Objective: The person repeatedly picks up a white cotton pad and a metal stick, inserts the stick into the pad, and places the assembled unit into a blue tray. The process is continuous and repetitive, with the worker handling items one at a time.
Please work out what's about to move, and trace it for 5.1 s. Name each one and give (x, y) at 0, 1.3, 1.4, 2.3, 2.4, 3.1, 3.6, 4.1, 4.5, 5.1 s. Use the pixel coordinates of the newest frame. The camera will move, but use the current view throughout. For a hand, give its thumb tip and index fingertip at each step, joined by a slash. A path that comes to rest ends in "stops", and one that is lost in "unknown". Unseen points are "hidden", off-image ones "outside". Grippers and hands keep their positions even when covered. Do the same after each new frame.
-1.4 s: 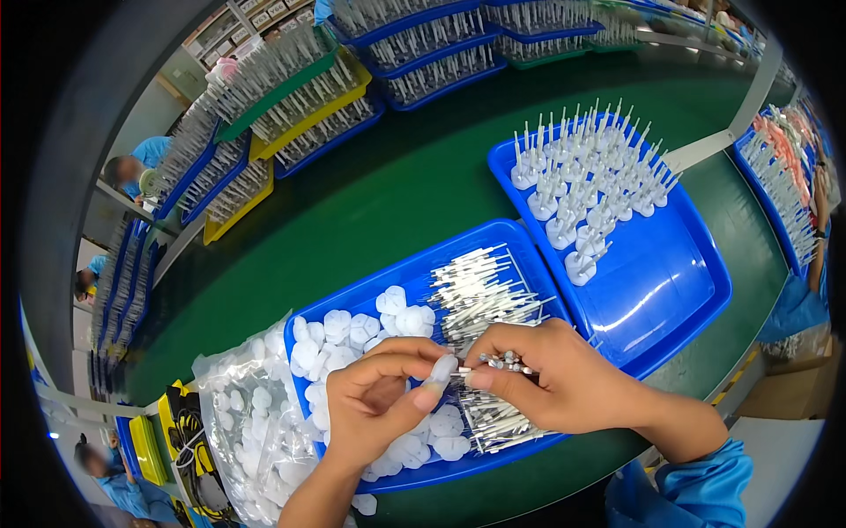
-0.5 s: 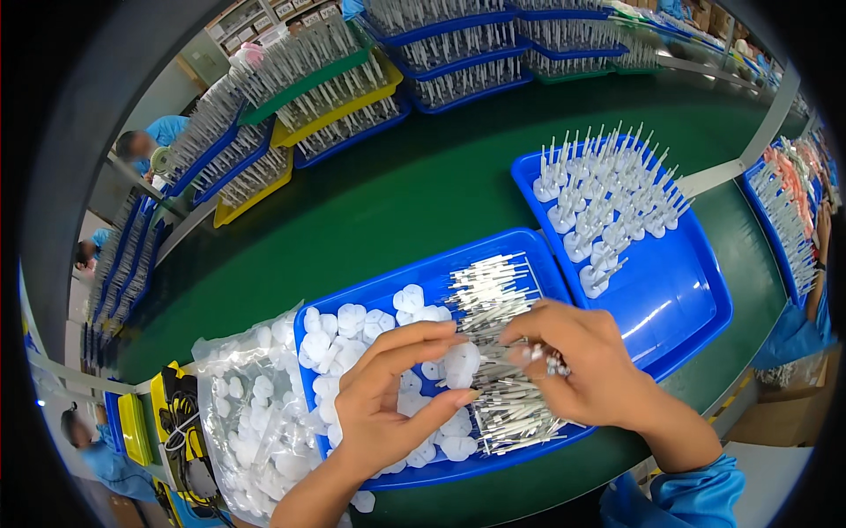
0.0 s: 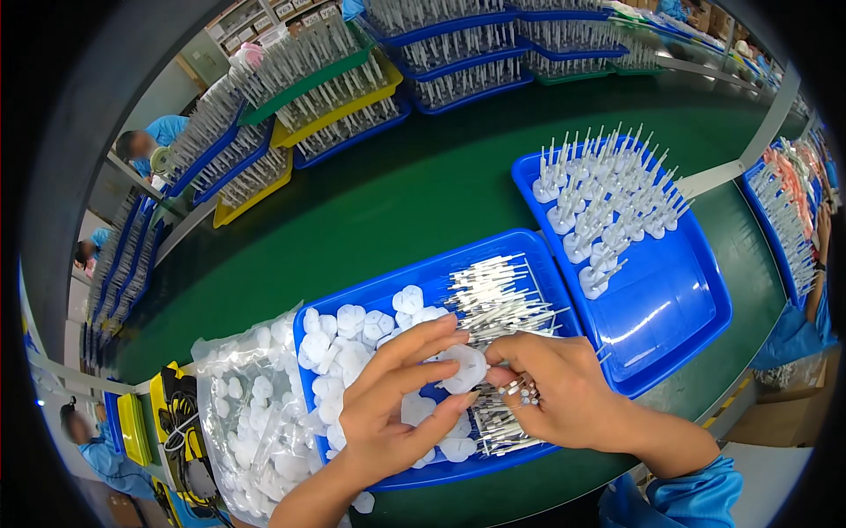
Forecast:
white plastic disc base: (463, 368) (463, 375) (464, 376) (449, 348) (449, 353) (448, 355) (454, 363) (461, 374) (460, 366) (466, 373)
bunch of white metal-tipped sticks: (524, 388) (520, 393) (520, 394) (513, 366) (517, 370) (528, 369) (515, 376) (508, 386) (506, 382) (521, 386)
left hand: (470, 399)/(459, 364) (465, 394)/(465, 359) (464, 396)/(467, 361) (429, 356)/(444, 340) (426, 358)/(442, 347) (442, 380)/(437, 352) (454, 394)/(449, 361) (451, 403)/(458, 372) (455, 398)/(455, 363) (471, 400)/(464, 366)
right hand: (506, 390)/(491, 357) (501, 391)/(487, 363) (500, 390)/(488, 363) (506, 370)/(492, 346) (506, 371)/(492, 347) (502, 376)/(494, 357) (489, 380)/(494, 357) (500, 384)/(501, 366) (491, 379)/(490, 357) (499, 388)/(492, 367)

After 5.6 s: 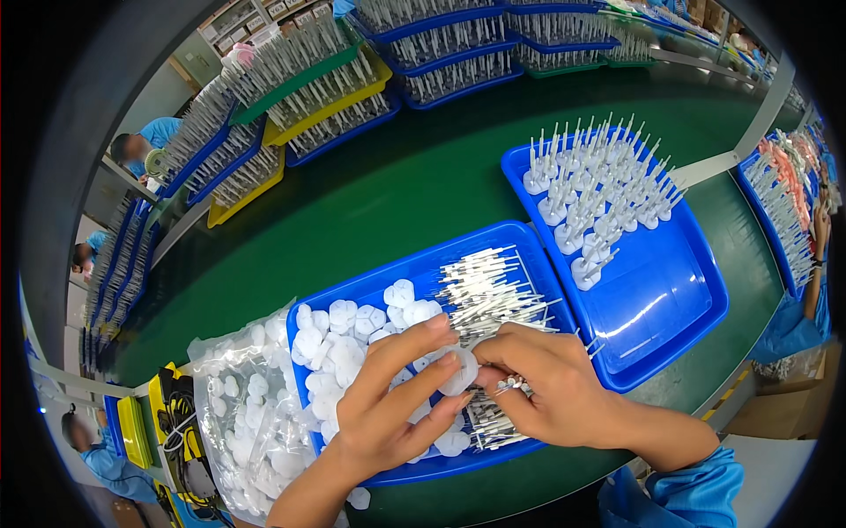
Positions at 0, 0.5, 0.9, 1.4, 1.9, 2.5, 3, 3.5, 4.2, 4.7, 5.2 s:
white plastic disc base: (457, 371) (431, 338) (447, 346) (452, 364) (462, 368) (452, 363) (457, 373) (486, 361) (674, 229) stops
white plastic disc base: hidden hidden hidden hidden hidden hidden hidden hidden (398, 311) (450, 339) (453, 348)
bunch of white metal-tipped sticks: (512, 384) (501, 348) (511, 361) (508, 369) (496, 373) (505, 365) (506, 378) (535, 376) (698, 232) (528, 351) (521, 365)
left hand: (462, 395)/(459, 358) (419, 345)/(419, 312) (425, 359)/(432, 343) (447, 394)/(444, 359) (450, 398)/(453, 368) (459, 393)/(448, 352) (462, 398)/(460, 366) (446, 372)/(456, 356) (397, 330)/(387, 306) (420, 343)/(447, 327) (447, 376)/(443, 345)
right hand: (490, 384)/(481, 360) (488, 363)/(488, 337) (488, 370)/(494, 350) (480, 376)/(493, 360) (487, 380)/(490, 362) (476, 375)/(482, 354) (488, 378)/(479, 359) (512, 382)/(510, 362) (684, 235)/(685, 236) (518, 353)/(515, 332) (493, 367)/(501, 356)

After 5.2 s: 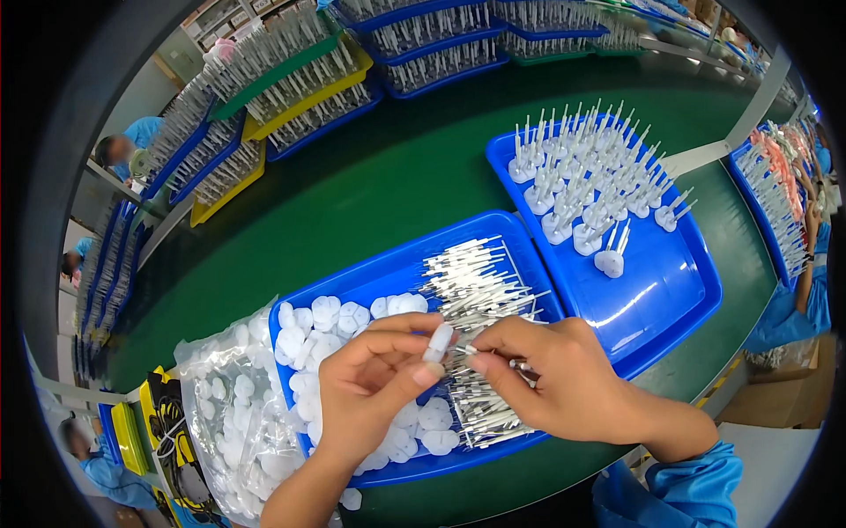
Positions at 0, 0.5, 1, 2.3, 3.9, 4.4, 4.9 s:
white plastic disc base: (438, 345) (444, 362) (456, 368) (441, 340) (456, 375) (451, 370) (454, 379)
left hand: (433, 374)/(427, 341) (437, 392)/(436, 359) (449, 403)/(449, 370) (423, 350)/(433, 323) (446, 404)/(449, 374) (458, 396)/(450, 354) (457, 400)/(463, 384)
right hand: (480, 364)/(489, 352) (477, 375)/(483, 363) (483, 376)/(484, 363) (490, 359)/(472, 325) (484, 383)/(489, 369) (482, 377)/(480, 363) (481, 384)/(478, 367)

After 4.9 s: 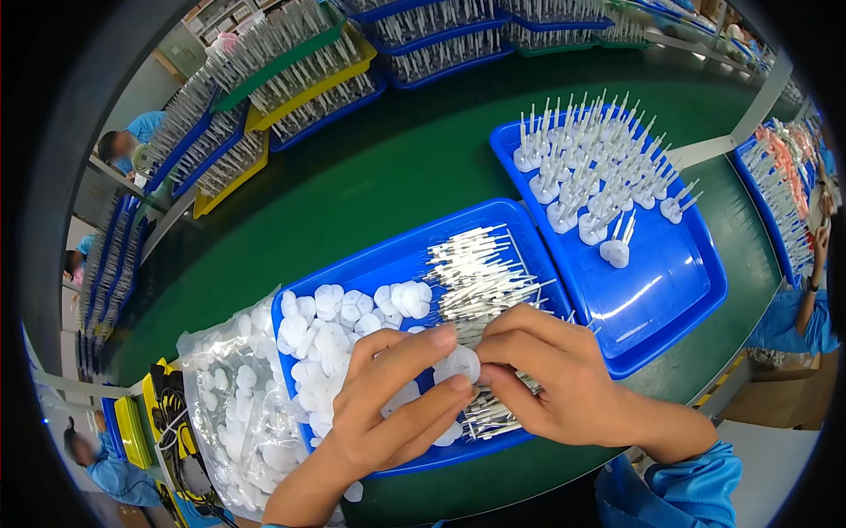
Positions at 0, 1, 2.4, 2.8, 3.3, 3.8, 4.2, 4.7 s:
white plastic disc base: (457, 368) (365, 276) (423, 329) (430, 339) (438, 350) stops
left hand: (460, 390)/(467, 373) (343, 289)/(355, 270) (411, 355)/(403, 333) (433, 372)/(421, 340) (422, 377)/(425, 350) (438, 382)/(435, 345) (445, 376)/(432, 338) (452, 376)/(439, 334)
right hand: (485, 374)/(481, 356) (431, 356)/(427, 344) (478, 347)/(477, 335) (469, 358)/(480, 338) (467, 358)/(482, 343) (463, 356)/(478, 339) (472, 356)/(473, 342) (471, 356)/(469, 343)

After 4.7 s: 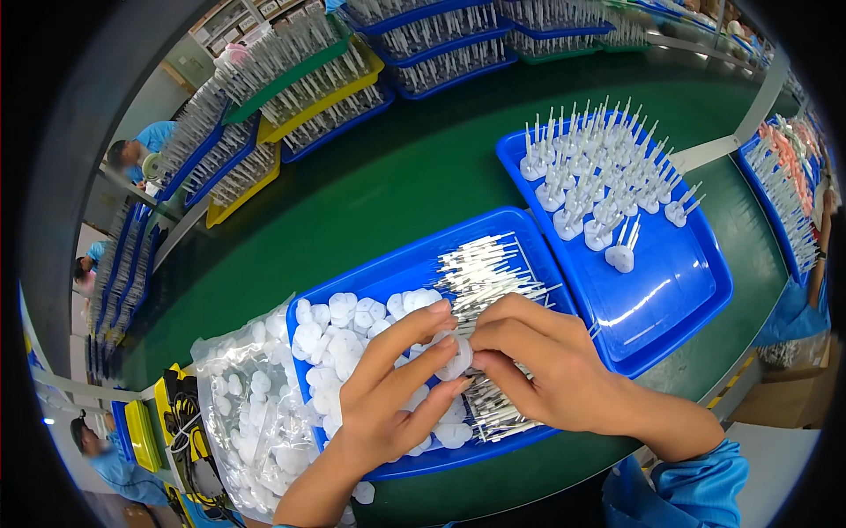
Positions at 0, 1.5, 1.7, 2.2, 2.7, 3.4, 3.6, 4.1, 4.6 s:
white plastic disc base: (452, 356) (662, 225) stops
white disc base with sticks: (620, 259) (608, 277) (595, 263) (630, 243) (639, 229) stops
white plastic disc base: hidden (421, 352) (421, 352) (414, 350) (394, 306) (410, 312) (409, 312) (430, 351) (414, 351)
bunch of white metal-tipped sticks: hidden hidden hidden hidden (567, 349) (585, 356) (607, 316) (488, 391) (521, 347)
left hand: (461, 379)/(449, 338) (424, 374)/(411, 339) (424, 373)/(410, 336) (443, 363)/(432, 322) (362, 301)/(403, 295) (386, 310)/(418, 304) (384, 310)/(414, 301) (398, 352)/(431, 334) (424, 360)/(433, 324)
right hand: (479, 359)/(477, 347) (609, 292)/(625, 282) (610, 278)/(626, 265) (636, 245)/(646, 249) (611, 338)/(595, 313) (622, 352)/(618, 339) (639, 326)/(628, 317) (460, 382)/(437, 388) (506, 359)/(488, 335)

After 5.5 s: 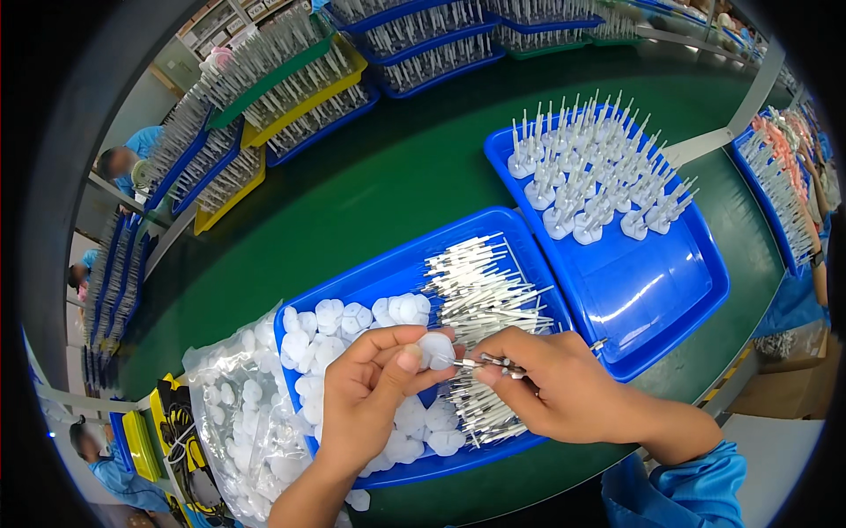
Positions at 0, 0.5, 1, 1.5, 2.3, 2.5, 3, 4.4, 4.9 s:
white plastic disc base: (435, 351) (437, 357) (446, 374) (457, 376) (452, 373) (450, 374) (430, 380) (442, 359) (444, 361)
bunch of white metal-tipped sticks: (505, 367) (511, 362) (515, 372) (499, 384) (508, 381) (508, 383) (476, 393) (523, 370) (514, 381)
left hand: (414, 350)/(425, 332) (437, 387)/(430, 355) (439, 399)/(441, 368) (447, 405)/(451, 376) (459, 406)/(447, 359) (458, 401)/(445, 361) (433, 400)/(430, 369) (414, 368)/(422, 360) (414, 368)/(427, 365)
right hand: (485, 381)/(482, 358) (487, 376)/(492, 363) (480, 384)/(489, 370) (487, 386)/(499, 372) (477, 383)/(477, 361) (475, 384)/(474, 365) (464, 392)/(468, 375) (487, 377)/(478, 356) (492, 377)/(485, 360)

